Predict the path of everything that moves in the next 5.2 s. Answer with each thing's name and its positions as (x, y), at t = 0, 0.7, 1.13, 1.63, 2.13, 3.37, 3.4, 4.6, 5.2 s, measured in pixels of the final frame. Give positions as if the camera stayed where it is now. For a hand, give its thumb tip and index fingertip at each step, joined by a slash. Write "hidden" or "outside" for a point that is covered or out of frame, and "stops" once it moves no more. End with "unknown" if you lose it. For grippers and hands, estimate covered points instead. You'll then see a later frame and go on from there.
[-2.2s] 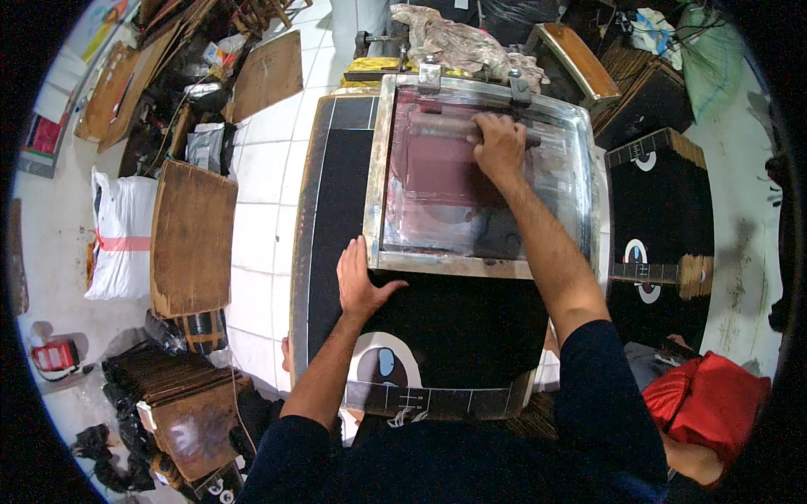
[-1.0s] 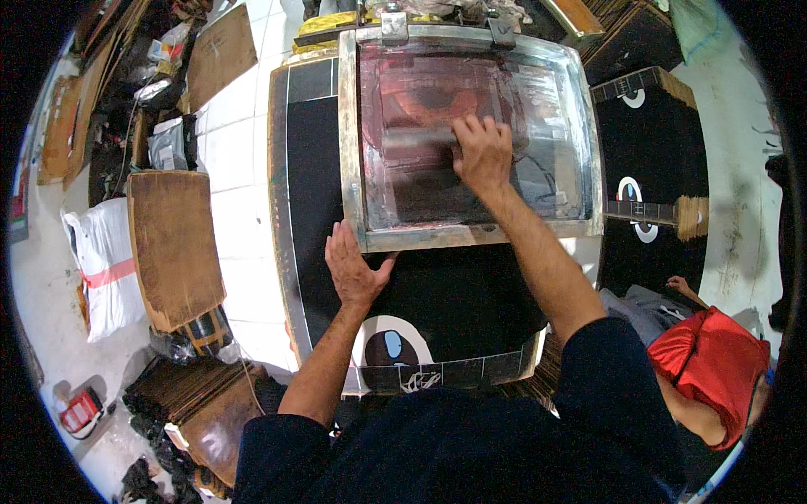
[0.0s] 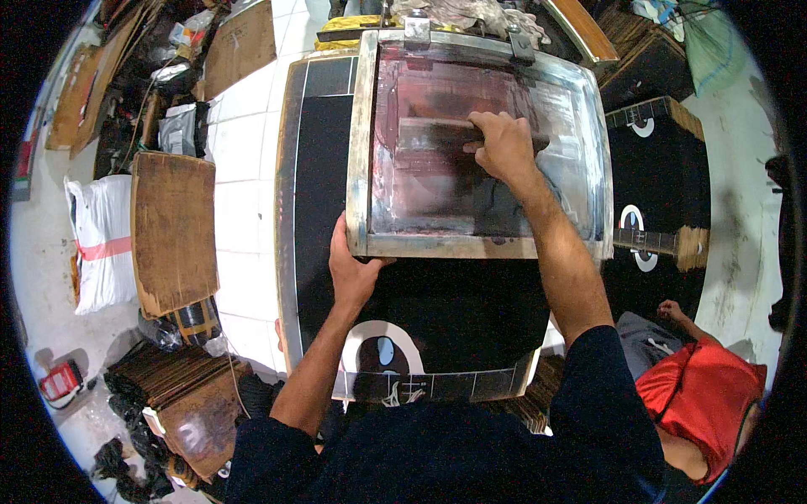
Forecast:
wooden-handled squeegee: (472, 132) (470, 170) (525, 88) outside outside outside outside hidden hidden
hinged screen-printing frame: (479, 144) (483, 146) (510, 101) (536, 7) (555, 2) outside outside outside outside
board with black eye-print fabric: hidden hidden hidden hidden hidden (249, 281) (247, 286) (354, 219) (450, 227)
left hand: (393, 256)/(347, 211) (390, 256)/(348, 210) (386, 203)/(305, 137) (303, 320)/(303, 328) (344, 364)/(347, 357) (226, 353)/(222, 353) (228, 368)/(222, 367) (260, 343)/(263, 347) (302, 328)/(313, 338)
right hand: (473, 141)/(470, 116) (477, 182)/(472, 162) (569, 134)/(575, 101) outside outside unknown

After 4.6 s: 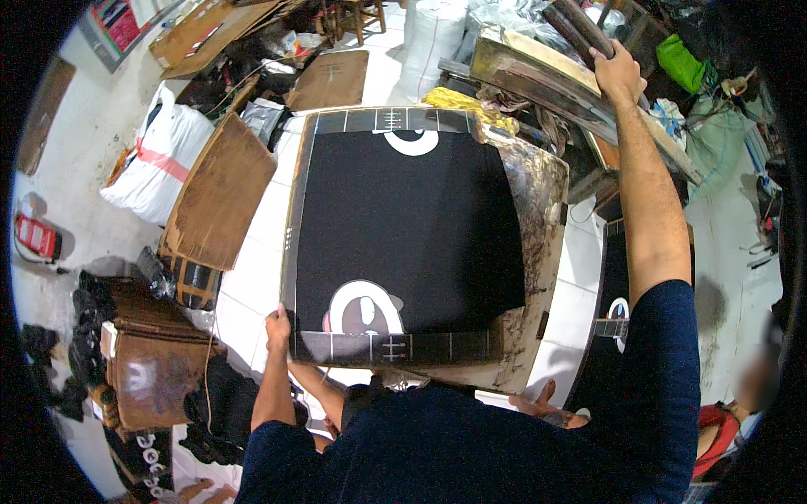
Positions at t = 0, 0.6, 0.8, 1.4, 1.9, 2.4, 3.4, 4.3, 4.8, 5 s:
hinged screen-printing frame: (574, 98) (571, 95) (574, 97) (581, 94) (577, 98) (571, 101) (577, 71) hidden hidden (573, 79)
board with black eye-print fabric: (401, 234) (472, 256) (458, 264) (450, 262) (455, 252) (455, 252) (456, 265) stops
left hand: (281, 301)/(278, 311) (333, 296)/(338, 310) (320, 302)/(320, 315) (332, 318)/(311, 316) (336, 304)/(314, 299) (334, 306)/(314, 295) (396, 229)/(382, 198) (512, 176)/(497, 144) (513, 169)/(497, 136) (510, 130)/(483, 112)
right hand: (591, 48)/(606, 39) (600, 52)/(611, 47) (598, 57)/(609, 52) (597, 52)/(609, 45) (597, 43)/(609, 38) (598, 35)/(613, 31) (596, 28)/(610, 21) unknown

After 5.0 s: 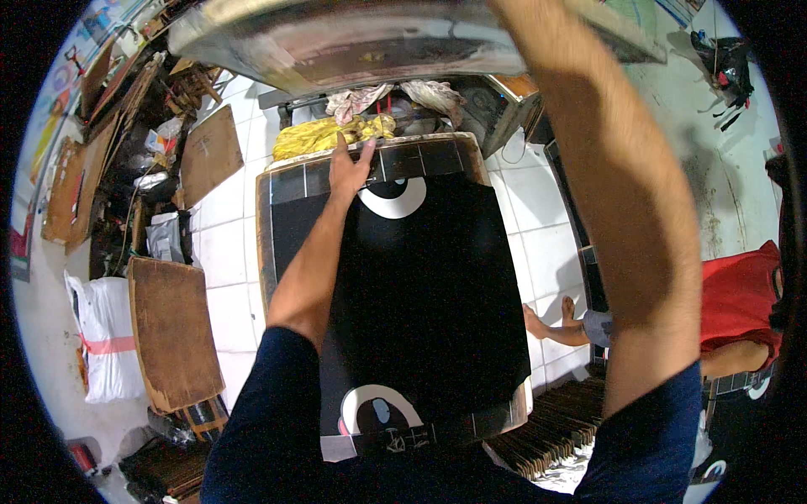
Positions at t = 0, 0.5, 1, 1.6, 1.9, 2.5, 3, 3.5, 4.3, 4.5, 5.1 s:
wooden-handled squeegee: hidden (423, 249) (399, 162) (397, 158) (409, 226) (409, 199) (391, 147) (414, 221) outside outside outside
hinged screen-printing frame: (410, 44) (429, 213) (423, 216) (423, 216) (423, 216) (424, 217) (418, 217) (425, 216) (460, 66) (457, 62) (462, 53)
left hand: (377, 141)/(339, 133) (302, 314)/(335, 306) (375, 335)/(327, 307) (371, 335)/(326, 310) (369, 335)/(326, 307) (366, 326)/(322, 300) (363, 328)/(322, 302) (364, 325)/(323, 299) (289, 400)/(296, 406) (351, 438)/(355, 441) (379, 444)/(368, 436)
right hand: outside (434, 249)/(425, 232) (405, 169)/(399, 153) (402, 170)/(396, 152) (418, 232)/(409, 212) (414, 207)/(404, 188) (392, 162)/(387, 135) (422, 231)/(413, 215) (459, 11)/outside outside outside

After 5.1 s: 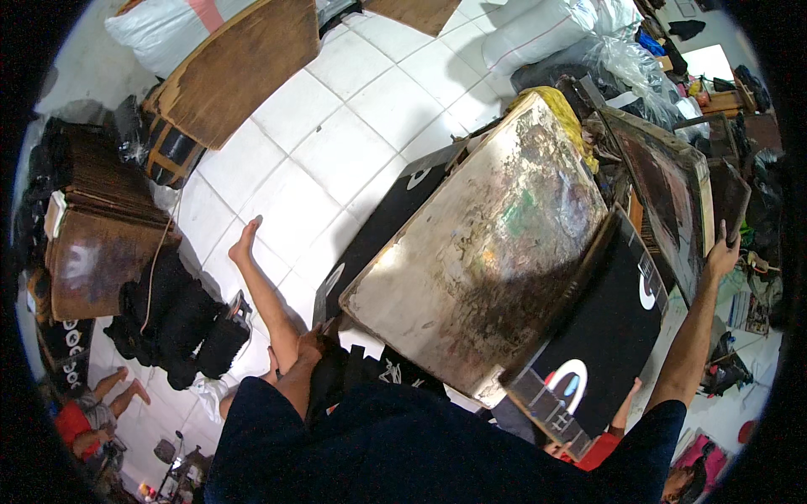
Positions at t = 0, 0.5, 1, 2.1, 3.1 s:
wooden-handled squeegee: (729, 204) (722, 197) (720, 173) (720, 198) hidden
hinged screen-printing frame: (658, 195) (656, 185) (656, 175) (658, 200) (657, 197)
board with black eye-print fabric: (376, 233) (399, 174) (558, 299) (456, 223) (483, 267)
left hand: (326, 336)/(320, 320) (358, 196)/(357, 190) (531, 357)/(565, 349) (300, 234)/(294, 242) (359, 274)/(334, 256)
right hand: (723, 219)/(732, 226) (720, 216)/(726, 217) (717, 194)/(725, 190) (716, 207)/(725, 206) (716, 213)/(724, 215)

